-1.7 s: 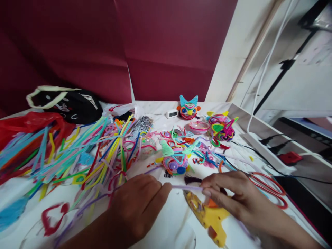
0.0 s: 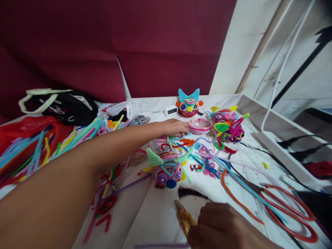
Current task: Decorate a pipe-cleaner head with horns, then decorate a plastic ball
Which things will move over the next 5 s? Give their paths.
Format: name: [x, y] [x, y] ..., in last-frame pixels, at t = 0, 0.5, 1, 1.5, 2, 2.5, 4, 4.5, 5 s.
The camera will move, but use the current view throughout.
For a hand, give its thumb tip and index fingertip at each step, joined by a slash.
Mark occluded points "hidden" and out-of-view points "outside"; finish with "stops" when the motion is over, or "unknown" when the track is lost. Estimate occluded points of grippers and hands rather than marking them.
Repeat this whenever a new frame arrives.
short red pipe cleaner: hidden hidden hidden [229, 173] [229, 181] [217, 209] hidden [183, 213] [181, 208]
short red pipe cleaner: hidden hidden hidden hidden hidden hidden [180, 137] [191, 117] [203, 116]
long mint green pipe cleaner: hidden hidden hidden hidden hidden hidden [172, 138] [184, 128] [194, 134]
left hand: [180, 135]/[186, 136] [179, 133]/[181, 133] [175, 111]/[177, 113] [214, 162]/[205, 165] [223, 181]/[212, 180] [213, 217]/[202, 210] unknown

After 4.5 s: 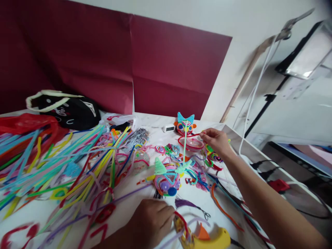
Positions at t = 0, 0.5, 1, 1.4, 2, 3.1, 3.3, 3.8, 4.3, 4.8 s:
short red pipe cleaner: [183, 219] [180, 215] [178, 211] [180, 216] hidden [171, 212] stops
short red pipe cleaner: [191, 136] [200, 136] [196, 146] [206, 172] [192, 218] [187, 202] [186, 205] [187, 207] [182, 203] [189, 179]
long mint green pipe cleaner: [185, 144] [194, 148] [200, 140] [206, 153] [208, 149] stops
right hand: [199, 133]/[201, 136] [206, 133]/[206, 133] [203, 143]/[197, 141] [205, 175]/[203, 173] [195, 229]/[193, 212] [204, 214]/[203, 221] [207, 216]/[209, 228] [207, 223]/[202, 223] [193, 209]/[188, 209] [198, 186]/[197, 188]

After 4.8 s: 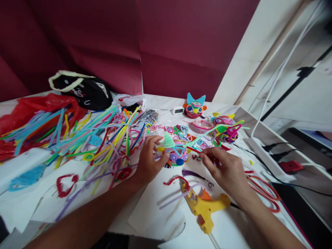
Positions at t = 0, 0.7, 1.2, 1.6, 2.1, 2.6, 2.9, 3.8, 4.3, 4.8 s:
short red pipe cleaner: [195, 150] [196, 151] [195, 153] [188, 154] [184, 154] [182, 154] [182, 155] [180, 155] [180, 156] [202, 157]
left hand: [167, 152]/[163, 139] [173, 156]/[160, 132] unknown
right hand: [203, 156]/[202, 158] [202, 158]/[200, 160] [199, 160]/[196, 160] [194, 161]/[190, 160] [190, 160]/[185, 157] [188, 161]/[184, 157] [188, 161]/[183, 158] [188, 162]/[181, 157] [188, 164]/[181, 160] [210, 165]/[203, 158]

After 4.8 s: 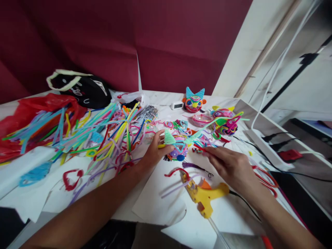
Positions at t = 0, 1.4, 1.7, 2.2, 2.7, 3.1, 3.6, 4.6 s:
yellow hot glue gun: [202, 196] [225, 197] [230, 172] [224, 171] [223, 171] [217, 160] [212, 165] [219, 168]
short lilac pipe cleaner: [178, 187] [202, 179] [212, 157] [182, 168] [185, 173] [188, 176] [178, 192] [178, 192]
short red pipe cleaner: [200, 147] [203, 158] stops
left hand: [174, 146]/[167, 132] [176, 157]/[165, 129] [176, 155]/[164, 128] [186, 188]/[185, 148] [191, 184]/[195, 188] [181, 186]/[182, 186] [178, 158]/[176, 159] [302, 136]/[300, 140]
right hand: [208, 156]/[202, 150] [234, 211]/[221, 211] [239, 196]/[222, 198] [236, 191]/[215, 197] [232, 191]/[207, 187] [214, 171]/[211, 170] [211, 179]/[202, 178] [211, 176]/[212, 189]

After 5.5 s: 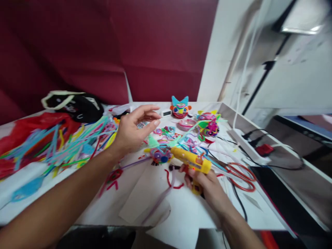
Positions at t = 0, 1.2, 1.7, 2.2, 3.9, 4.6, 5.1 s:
yellow hot glue gun: [192, 160] [190, 159] [188, 159] hidden [191, 161] [185, 158] [194, 163]
left hand: [158, 124]/[158, 109] [151, 154]/[150, 139] stops
right hand: [188, 170]/[189, 185] [186, 170]/[189, 162] [184, 168]/[187, 163] unknown

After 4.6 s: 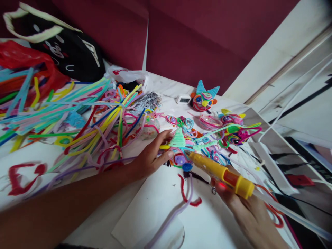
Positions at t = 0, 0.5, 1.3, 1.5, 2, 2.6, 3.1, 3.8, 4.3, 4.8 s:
yellow hot glue gun: [221, 174] [226, 180] [221, 174] [220, 172] [224, 178] [227, 181] [219, 172] [227, 182] [222, 177] [225, 180]
right hand: [217, 184]/[210, 180] [223, 193]/[218, 179] [217, 183]/[211, 176] [216, 183]/[210, 173] [222, 189]/[216, 177] [224, 193]/[217, 184] [216, 183]/[211, 175] [225, 194]/[220, 187] [219, 187]/[213, 186] [224, 193]/[217, 187]

